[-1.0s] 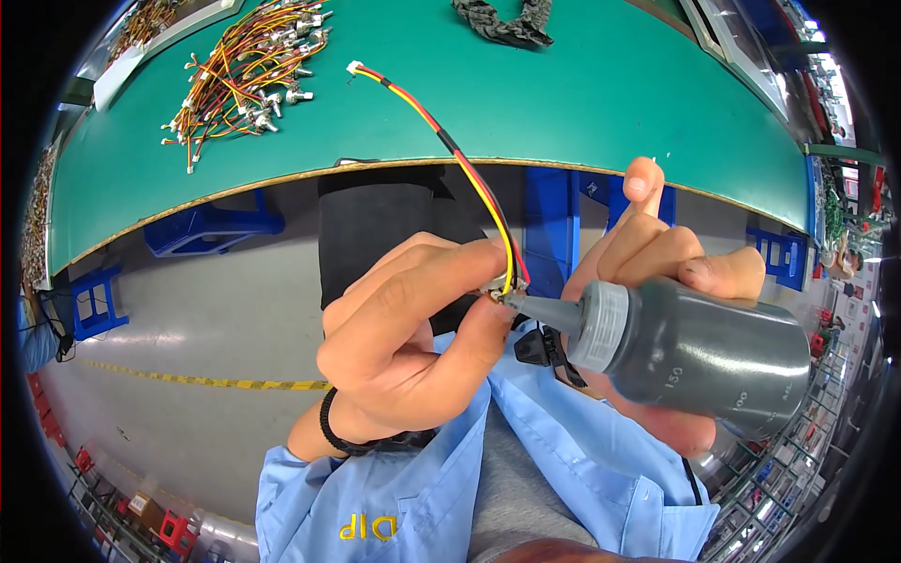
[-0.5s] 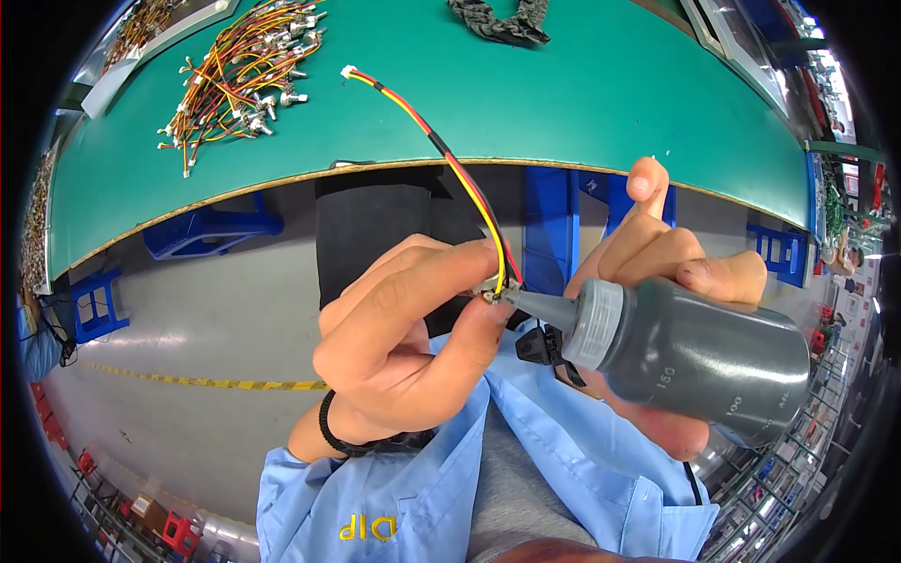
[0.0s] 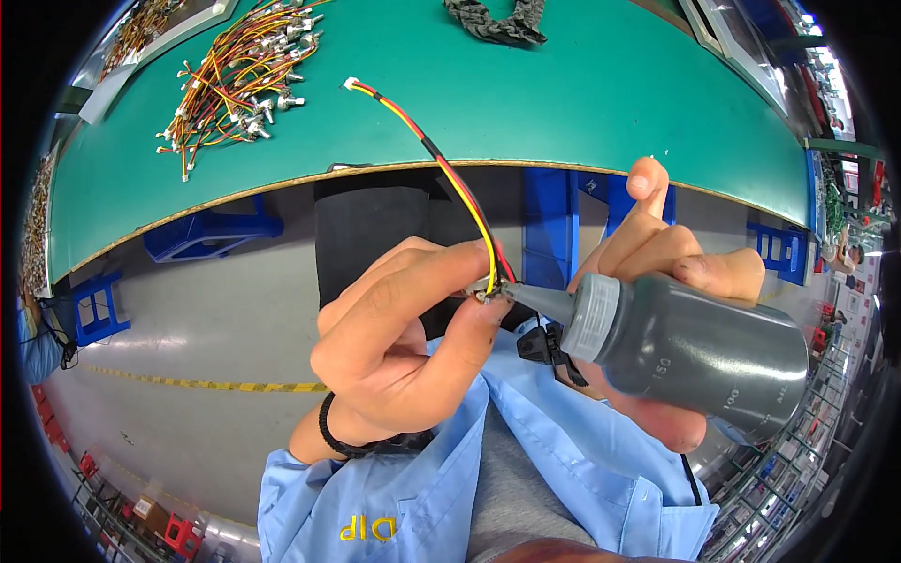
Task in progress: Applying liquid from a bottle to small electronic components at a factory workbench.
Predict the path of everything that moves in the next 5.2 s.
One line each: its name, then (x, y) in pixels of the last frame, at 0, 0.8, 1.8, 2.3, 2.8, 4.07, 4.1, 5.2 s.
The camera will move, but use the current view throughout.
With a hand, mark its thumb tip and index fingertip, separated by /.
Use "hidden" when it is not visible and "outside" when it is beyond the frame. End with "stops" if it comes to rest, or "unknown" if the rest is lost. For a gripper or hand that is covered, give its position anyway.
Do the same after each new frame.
potentiometer with red, yellow and black wires: (490, 289) (487, 286) (481, 261) (521, 273) (521, 273) (522, 270) (521, 270) (571, 368)
dark gray squeeze bottle with nozzle: (681, 343) (683, 340) (708, 294) (700, 332) (693, 334) (687, 339) (688, 340) (733, 201)
left hand: (481, 305)/(473, 253) (485, 299)/(473, 251) (485, 286)/(473, 225) (497, 282)/(503, 228) (493, 277)/(506, 230) (500, 279)/(508, 230) (499, 279)/(506, 229) (565, 400)/(581, 334)
right hand: (670, 480)/(701, 268) (675, 469)/(696, 268) (743, 404)/(712, 225) (693, 413)/(703, 259) (685, 437)/(717, 260) (663, 473)/(710, 258) (667, 472)/(713, 256) (782, 243)/(722, 170)

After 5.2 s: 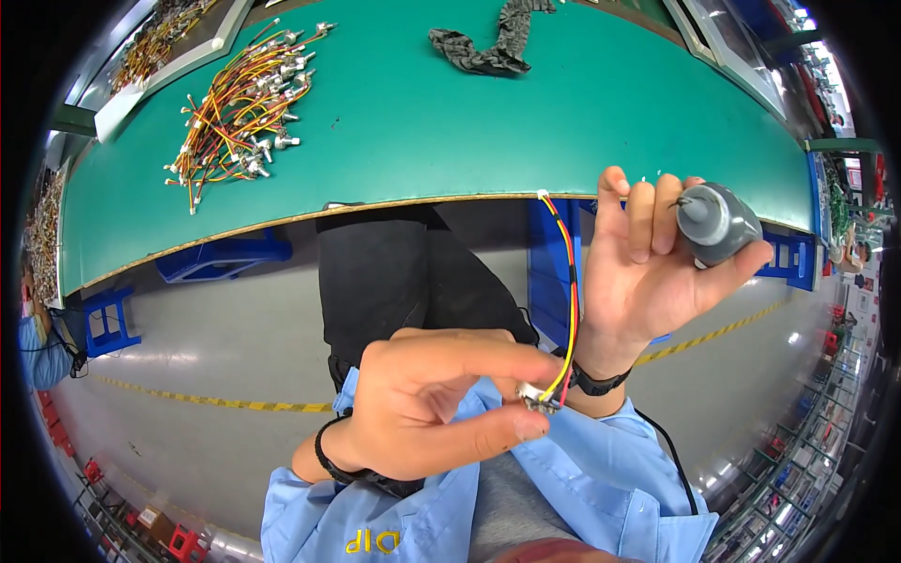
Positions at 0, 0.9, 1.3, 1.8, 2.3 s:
potentiometer with red, yellow and black wires: (541, 398) (555, 402) (561, 407) (542, 365) (533, 361)
dark gray squeeze bottle with nozzle: (717, 222) (687, 204) (681, 191) (684, 205) hidden
left hand: (536, 427)/(550, 366) (557, 439)/(562, 376) (548, 422)/(558, 380) (542, 393)/(527, 340) (538, 388)/(523, 376)
right hand: (771, 261)/(703, 192) (742, 230)/(671, 180) (736, 220)/(667, 173) (734, 233)/(665, 176) unknown

